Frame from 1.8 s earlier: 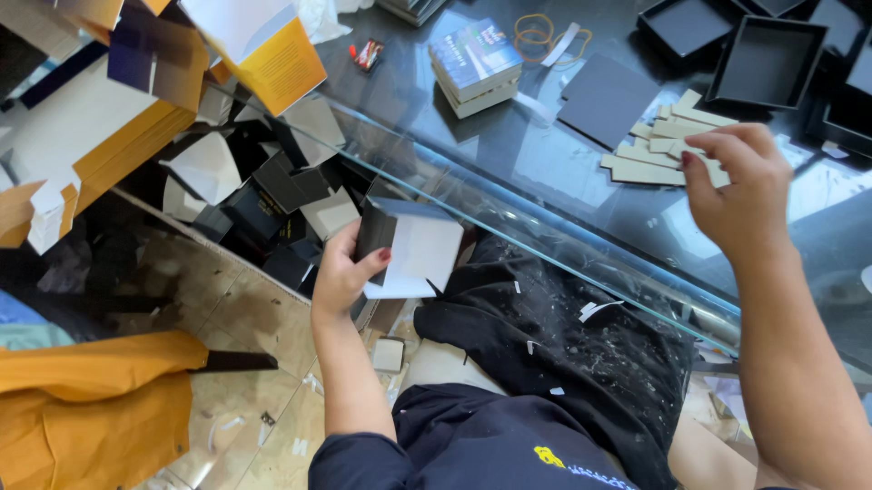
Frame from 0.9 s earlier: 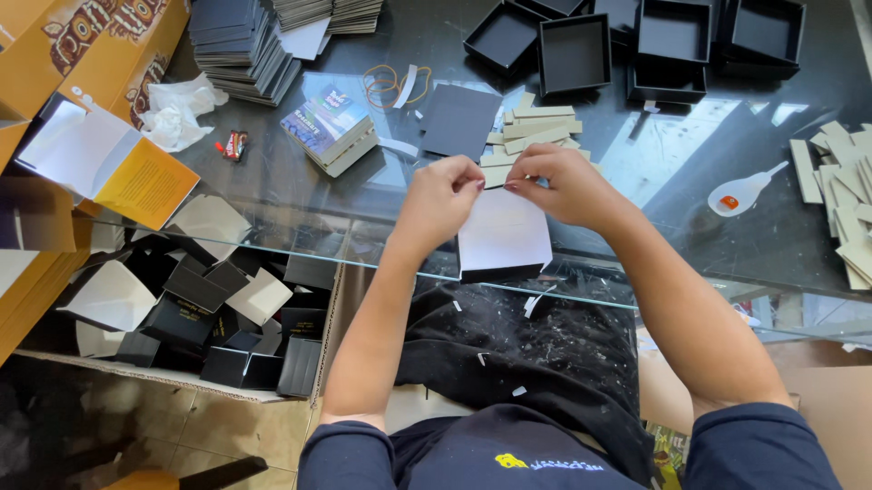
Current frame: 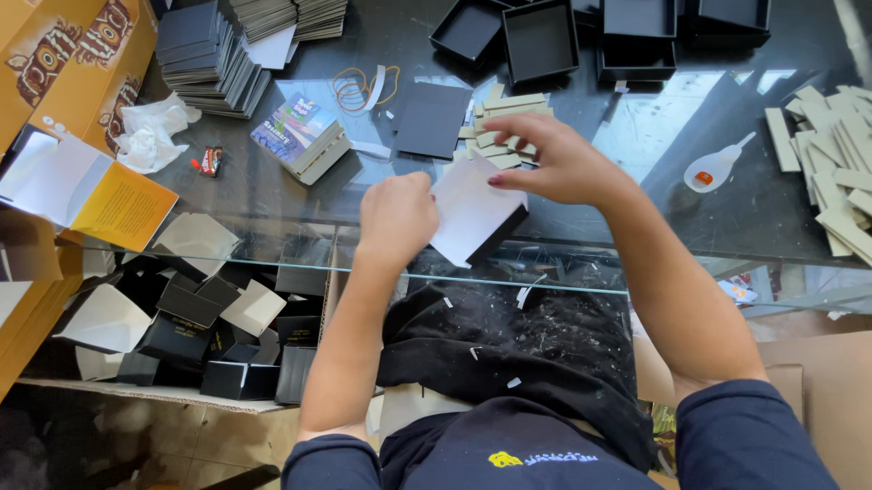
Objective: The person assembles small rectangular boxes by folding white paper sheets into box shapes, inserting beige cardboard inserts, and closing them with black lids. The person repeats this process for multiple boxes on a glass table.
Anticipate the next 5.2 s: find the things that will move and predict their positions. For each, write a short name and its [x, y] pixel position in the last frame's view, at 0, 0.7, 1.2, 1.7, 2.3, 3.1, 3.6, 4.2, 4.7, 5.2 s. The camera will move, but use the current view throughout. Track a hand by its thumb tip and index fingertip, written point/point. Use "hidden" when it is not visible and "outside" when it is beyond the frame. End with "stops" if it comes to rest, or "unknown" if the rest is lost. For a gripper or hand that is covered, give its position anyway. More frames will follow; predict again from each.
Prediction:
black-and-white folded paper box: [477, 211] [500, 227] [485, 202] [495, 232] [490, 224] [487, 222] [470, 208] [470, 213] [465, 226] [465, 226]
square beige cardboard insert: [294, 131] [294, 131] [294, 131] [294, 131] [294, 131] [294, 131] [294, 131] [297, 119] [425, 128] [448, 109]
left hand: [429, 199]/[418, 206] [469, 208]/[459, 192] [452, 200]/[430, 210] [463, 204]/[454, 188] [450, 193]/[432, 167] [444, 204]/[436, 213] [312, 142]/[289, 113] [303, 142]/[307, 147] [382, 137]/[400, 140] [424, 143]/[423, 164]
right hand: [495, 181]/[483, 131] [497, 179]/[501, 174] [521, 166]/[520, 161] [492, 180]/[487, 173] [503, 174]/[496, 177] [492, 197]/[479, 151] [498, 191]/[491, 151] [501, 187]/[486, 164] [490, 161]/[484, 129] [490, 147]/[490, 150]

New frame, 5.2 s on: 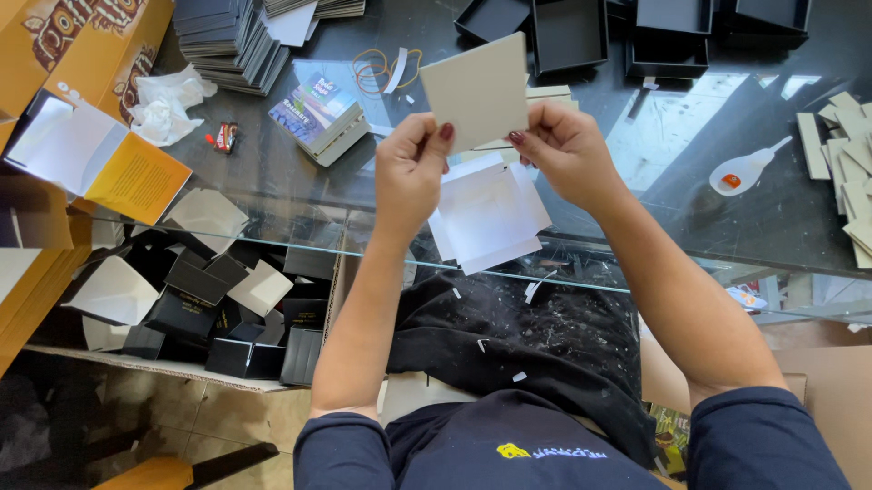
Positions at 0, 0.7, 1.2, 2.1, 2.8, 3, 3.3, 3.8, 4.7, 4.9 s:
black-and-white folded paper box: [486, 211] [486, 211] [485, 214] [489, 215] [490, 221] [496, 218] [506, 209] [507, 211] [494, 210] [488, 207]
square beige cardboard insert: [476, 93] [490, 168] [484, 206] [488, 219] [487, 227] [489, 223] stops
beige cardboard strip: hidden hidden hidden hidden hidden hidden hidden [801, 152] [503, 255] hidden
left hand: [449, 126]/[446, 149] [438, 214]/[421, 191] [435, 217]/[427, 196] [438, 218]/[430, 197] [442, 223]/[436, 200] [442, 222]/[435, 199] [441, 247]/[425, 213] [476, 276]/[488, 229] [467, 263]/[485, 264] [470, 263]/[481, 259]
right hand: [513, 135]/[513, 138] [526, 149]/[528, 135] [518, 181]/[506, 169] [497, 237]/[484, 208] [525, 250]/[488, 207] [530, 248]/[498, 198] outside [836, 163]/[827, 162] [509, 246]/[515, 252] [512, 262]/[519, 251]

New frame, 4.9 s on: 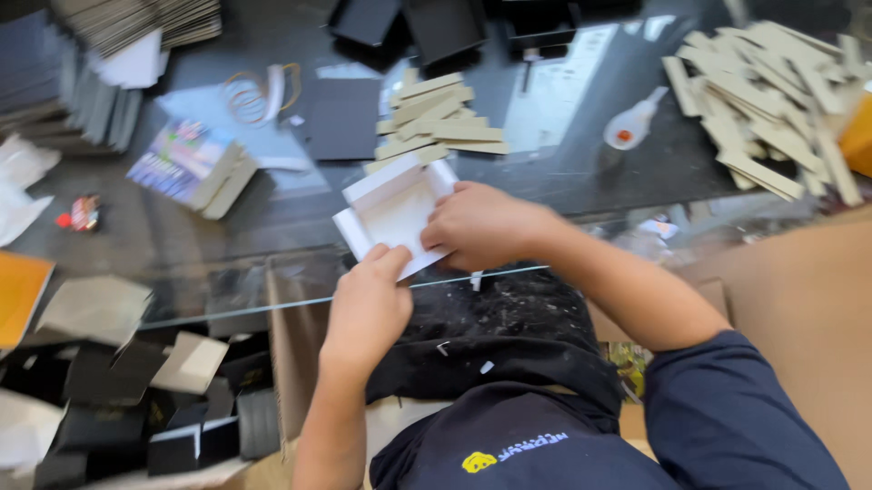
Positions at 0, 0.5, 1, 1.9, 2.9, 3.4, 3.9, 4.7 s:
black-and-white folded paper box: [399, 218] [408, 216] [411, 209] [409, 221] [401, 230] [401, 235] [394, 242] [401, 241]
beige cardboard strip: hidden [810, 140] [577, 147] [371, 194] [406, 215] stops
beige cardboard strip: hidden hidden hidden [455, 133] [457, 129] [436, 145] [406, 262] [417, 280]
left hand: [397, 279]/[407, 271] [387, 287]/[404, 276] [389, 286]/[403, 274] [385, 277]/[400, 268] [421, 287]/[381, 264] [402, 301]/[375, 236] [401, 308]/[377, 248] [402, 302]/[404, 299]
right hand: [439, 267]/[443, 253] [792, 149]/[810, 123] [610, 144]/[592, 146] [400, 186]/[388, 173] [472, 138]/[470, 126] [454, 140]/[438, 141] [439, 247]/[430, 255] [439, 263]/[442, 272]

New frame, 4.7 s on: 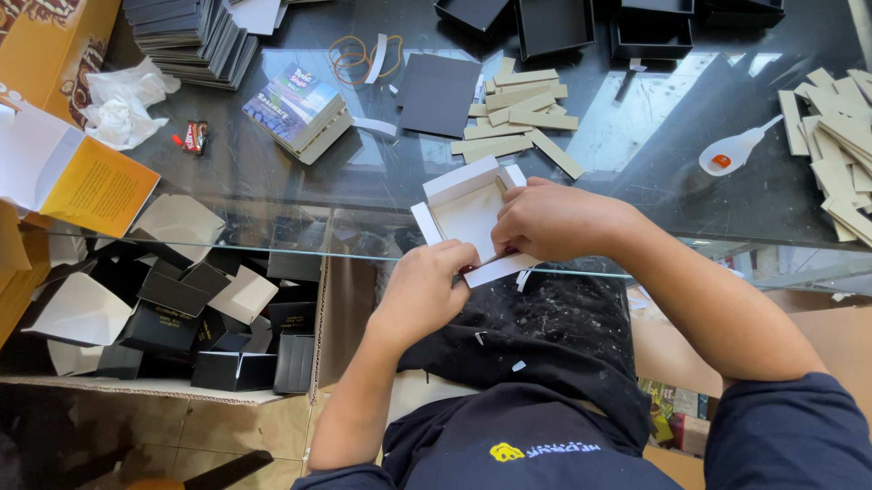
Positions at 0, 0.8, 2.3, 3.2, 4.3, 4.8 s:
black-and-white folded paper box: [477, 220] [482, 212] [481, 219] [486, 225] [475, 178] [501, 191]
square beige cardboard insert: [471, 222] [471, 222] [471, 222] [471, 222] [467, 176] hidden
beige cardboard strip: hidden hidden [503, 181] [503, 181] [501, 154] hidden
beige cardboard strip: [490, 259] hidden [465, 194] [465, 194] [459, 145] hidden
beige cardboard strip: [555, 154] [555, 154] [481, 226] [497, 261] [474, 213] [482, 208]
left hand: [464, 280]/[467, 276] [455, 274]/[474, 270] [479, 276]/[469, 228] [478, 283]/[470, 269] [455, 224]/[405, 162] [462, 242]/[458, 192]
right hand: [509, 250]/[508, 259] [513, 256]/[513, 250] [514, 215]/[503, 222] [524, 247]/[523, 253] [494, 213]/[492, 206] [481, 249]/[497, 211]

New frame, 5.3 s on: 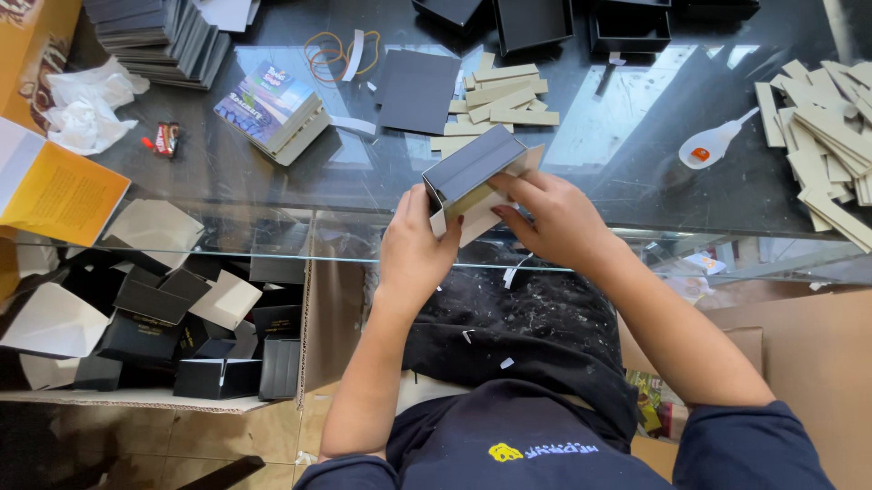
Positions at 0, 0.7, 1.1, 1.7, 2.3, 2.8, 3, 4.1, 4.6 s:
black-and-white folded paper box: [482, 184] [474, 186] [469, 202] [450, 195] [450, 197] [451, 195] [451, 197] [452, 196] [465, 209]
square beige cardboard insert: hidden [465, 187] [462, 215] [445, 205] [446, 200] [444, 197] [445, 200] [453, 204] [464, 215]
beige cardboard strip: hidden [499, 179] [504, 205] [478, 187] [480, 174] [476, 178] [476, 186] [487, 184] hidden
beige cardboard strip: hidden hidden hidden hidden hidden hidden hidden [410, 210] [436, 190]
beige cardboard strip: hidden hidden [463, 181] [437, 180] [439, 179] [436, 180] [435, 181] [443, 178] [479, 185]
left hand: [452, 222]/[437, 201] [447, 220]/[425, 182] [466, 273]/[435, 179] [450, 248]/[449, 242] [443, 231]/[444, 238] [440, 232]/[437, 240] [440, 235]/[439, 239] [438, 251]/[444, 259] [477, 277]/[455, 258]
right hand: [499, 207]/[492, 182] [496, 205]/[480, 162] [484, 247]/[482, 210] [492, 226]/[503, 235] [474, 217]/[474, 200] [465, 249]/[462, 234] [493, 237]/[495, 222] [491, 230]/[499, 233] [506, 274]/[499, 243]

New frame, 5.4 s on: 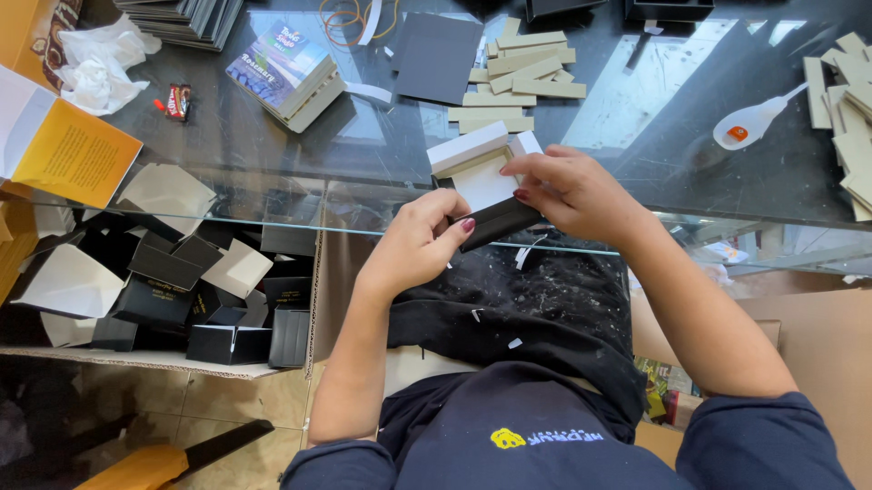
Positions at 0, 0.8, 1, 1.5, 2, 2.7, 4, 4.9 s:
beige cardboard strip: [478, 161] [476, 159] [476, 159] [477, 159] [486, 154] [474, 153] [524, 167] [522, 161]
left hand: [469, 225]/[469, 224] [469, 227]/[473, 215] [468, 227]/[475, 214] [498, 212]/[494, 212] [499, 214]/[490, 198] [472, 245]/[471, 238] [482, 251]/[472, 248] [469, 216]/[478, 202]
right hand: [521, 187]/[501, 173] [486, 235]/[487, 230] [471, 245]/[482, 231] [519, 225]/[523, 211] [520, 225]/[530, 218] [521, 219]/[519, 216] [537, 222]/[542, 210] [485, 238]/[490, 214]

